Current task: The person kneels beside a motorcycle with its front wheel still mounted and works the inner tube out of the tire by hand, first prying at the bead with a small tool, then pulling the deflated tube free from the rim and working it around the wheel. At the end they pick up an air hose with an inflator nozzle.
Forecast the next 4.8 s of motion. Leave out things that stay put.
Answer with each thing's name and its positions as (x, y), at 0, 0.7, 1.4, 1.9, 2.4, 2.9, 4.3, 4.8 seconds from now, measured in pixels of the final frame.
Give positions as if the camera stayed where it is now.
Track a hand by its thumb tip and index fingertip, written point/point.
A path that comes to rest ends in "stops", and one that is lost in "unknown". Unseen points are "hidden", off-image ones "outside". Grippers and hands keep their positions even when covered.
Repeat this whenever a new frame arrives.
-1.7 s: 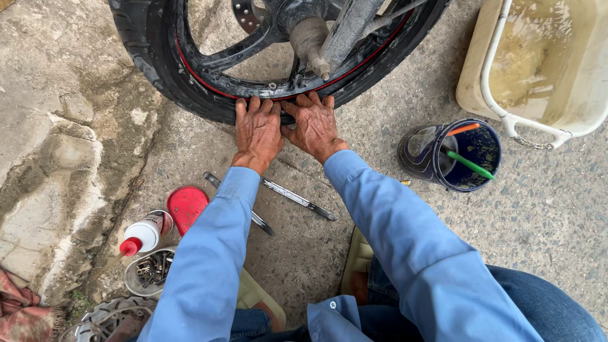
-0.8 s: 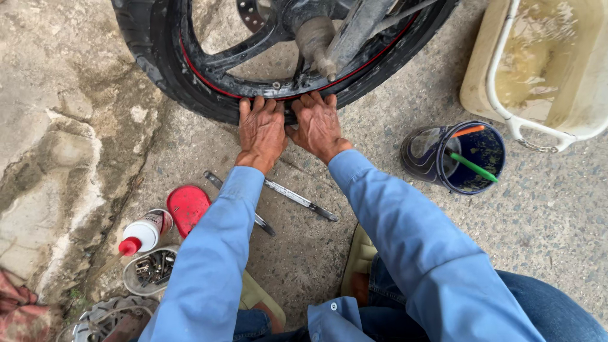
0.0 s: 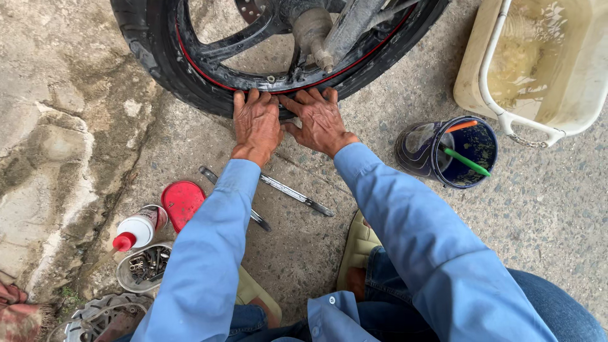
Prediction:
black motorcycle wheel with tire: (300, 6) (298, 19) (299, 16) (297, 25) (298, 24) (298, 18) (300, 5) (302, 8)
right hand: (287, 128)/(282, 97) (287, 119)/(284, 97) (284, 124)/(282, 97) (288, 122)/(283, 96) (287, 128)/(284, 98) (288, 121)/(296, 97) (285, 94)/(292, 98) (286, 101)/(291, 101)

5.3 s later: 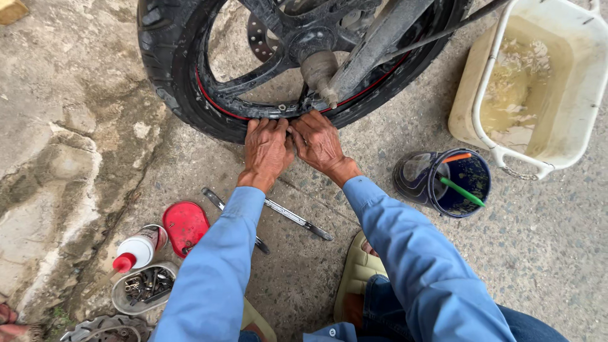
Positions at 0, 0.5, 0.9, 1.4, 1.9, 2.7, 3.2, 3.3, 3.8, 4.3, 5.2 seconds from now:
black rubber inner tube: hidden hidden hidden hidden hidden hidden (296, 124) (295, 122) (298, 121) (303, 119) (279, 121)
left hand: (288, 138)/(285, 126) (289, 135)/(286, 123) (289, 136)/(288, 123) (287, 137)/(287, 124) (284, 138)/(285, 126) (285, 135)/(287, 126) (289, 142)/(284, 116) (289, 142)/(284, 117) (290, 142)/(285, 120) (287, 141)/(284, 117) (254, 150)/(258, 124)
right hand: (292, 131)/(292, 125) (302, 151)/(307, 125) (302, 149)/(305, 127) (299, 148)/(298, 125) (294, 149)/(296, 125) (299, 135)/(302, 127) (306, 116)/(305, 115) (306, 115)/(306, 115) (313, 131)/(311, 116) (306, 123)/(309, 118) (279, 126)/(283, 114)

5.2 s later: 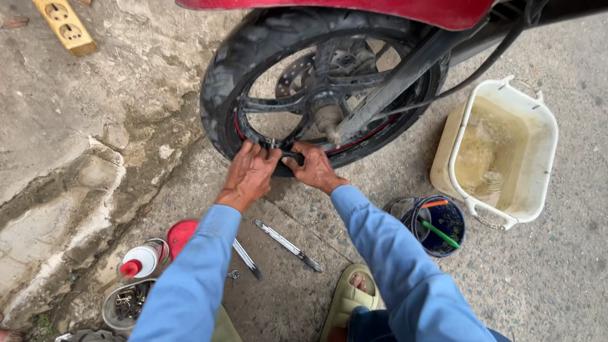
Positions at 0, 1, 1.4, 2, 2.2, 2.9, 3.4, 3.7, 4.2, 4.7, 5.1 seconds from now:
black motorcycle wheel with tire: (323, 101) (315, 100) (304, 105) (309, 106) (312, 105) (318, 104) (323, 100) stops
black rubber inner tube: (289, 157) hidden hidden (294, 146) (278, 155) (268, 151) (265, 146) (268, 145) (272, 145) stops
left hand: (265, 179)/(272, 157) (290, 143)/(284, 128) (303, 132)/(282, 125) (298, 159)/(295, 138) (263, 174)/(269, 146) (265, 175)/(269, 159) (259, 172)/(263, 164) (257, 168)/(265, 160) (253, 167)/(261, 160) (252, 166)/(257, 163) (251, 160)/(253, 151)
right hand: (289, 161)/(293, 152) (287, 170)/(287, 148) (273, 170)/(276, 147) (284, 166)/(285, 152) (282, 161)/(287, 155) (273, 157)/(277, 153) (272, 151)/(280, 155) (275, 154)/(283, 150) (286, 153)/(289, 148) (293, 158)/(291, 157) (303, 174)/(303, 144)

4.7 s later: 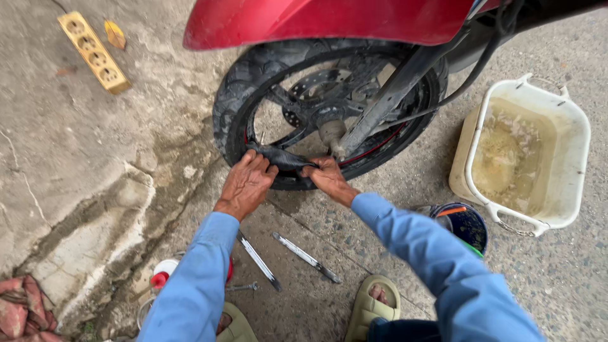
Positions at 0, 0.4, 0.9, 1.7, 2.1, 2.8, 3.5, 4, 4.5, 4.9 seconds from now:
black rubber inner tube: (284, 159) (284, 161) (264, 136) (261, 132) (261, 135) (275, 130) (272, 144) (272, 140) (281, 143) (284, 148)
left hand: (262, 180)/(267, 177) (260, 175)/(261, 166) (262, 181)/(264, 166) (270, 160)/(269, 160) (271, 163)/(269, 166) (270, 156)/(268, 164) (273, 170)/(271, 168) (275, 165)/(276, 166) (271, 166)/(272, 167) (274, 160)/(278, 157)
right hand: (302, 170)/(301, 170) (312, 186)/(311, 157) (276, 173)/(271, 156) (273, 162)/(268, 152) (278, 155)/(273, 155) (287, 158)/(288, 150) (280, 174)/(278, 161) (288, 164)/(284, 167) (304, 176)/(302, 178) (310, 200)/(307, 164)

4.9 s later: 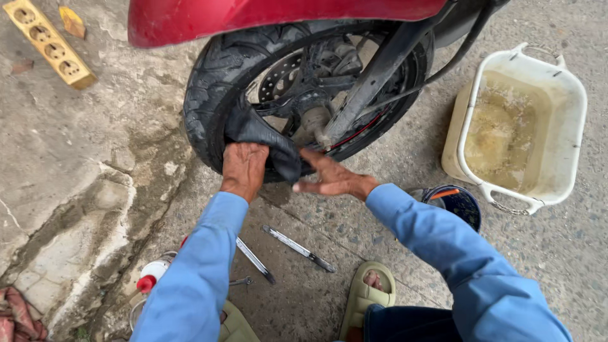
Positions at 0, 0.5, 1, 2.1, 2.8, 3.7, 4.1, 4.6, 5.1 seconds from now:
black rubber inner tube: (266, 139) (269, 132) (264, 133) (283, 152) (318, 132) (324, 127) (327, 141) (323, 143) (314, 138)
left hand: (258, 151)/(262, 148) (263, 159)/(265, 159) (268, 161)/(269, 157) (269, 162)/(269, 150) (263, 167)/(260, 168) (259, 156)/(262, 156) (269, 164)/(271, 164) (265, 163)/(266, 159) (265, 160)/(265, 158)
right hand: (297, 192)/(292, 154) (286, 148)/(280, 140) (287, 156)/(284, 159) (334, 200)/(328, 178) (280, 166)/(277, 160) (278, 158)/(275, 159) (321, 189)/(320, 185) (297, 182)/(296, 176) (286, 187)/(284, 180)

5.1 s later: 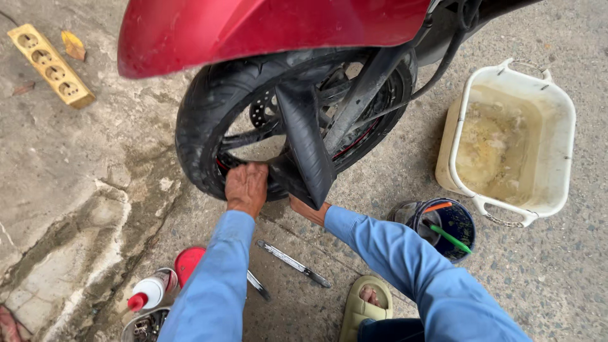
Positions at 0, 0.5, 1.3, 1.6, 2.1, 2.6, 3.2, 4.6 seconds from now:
black motorcycle wheel with tire: (298, 116) (303, 115) (296, 120) (295, 121) (285, 118) (284, 116) (285, 120) (290, 119)
black rubber inner tube: (308, 152) (322, 152) (333, 180) (315, 189) (296, 184) (292, 180) (294, 178) (310, 170)
left hand: (259, 175)/(260, 173) (262, 171)/(264, 174) (246, 175)/(249, 176) (260, 190)/(261, 185) (271, 191)/(273, 182) (276, 185)/(278, 173) (281, 189)/(277, 180) (260, 171)/(261, 168)
right hand: (280, 201)/(278, 194) (293, 213)/(289, 207) (292, 228)/(281, 196) (324, 198)/(314, 177) (316, 192)/(315, 182) (311, 194)/(307, 175) (279, 200)/(282, 178) (280, 184)/(277, 173)

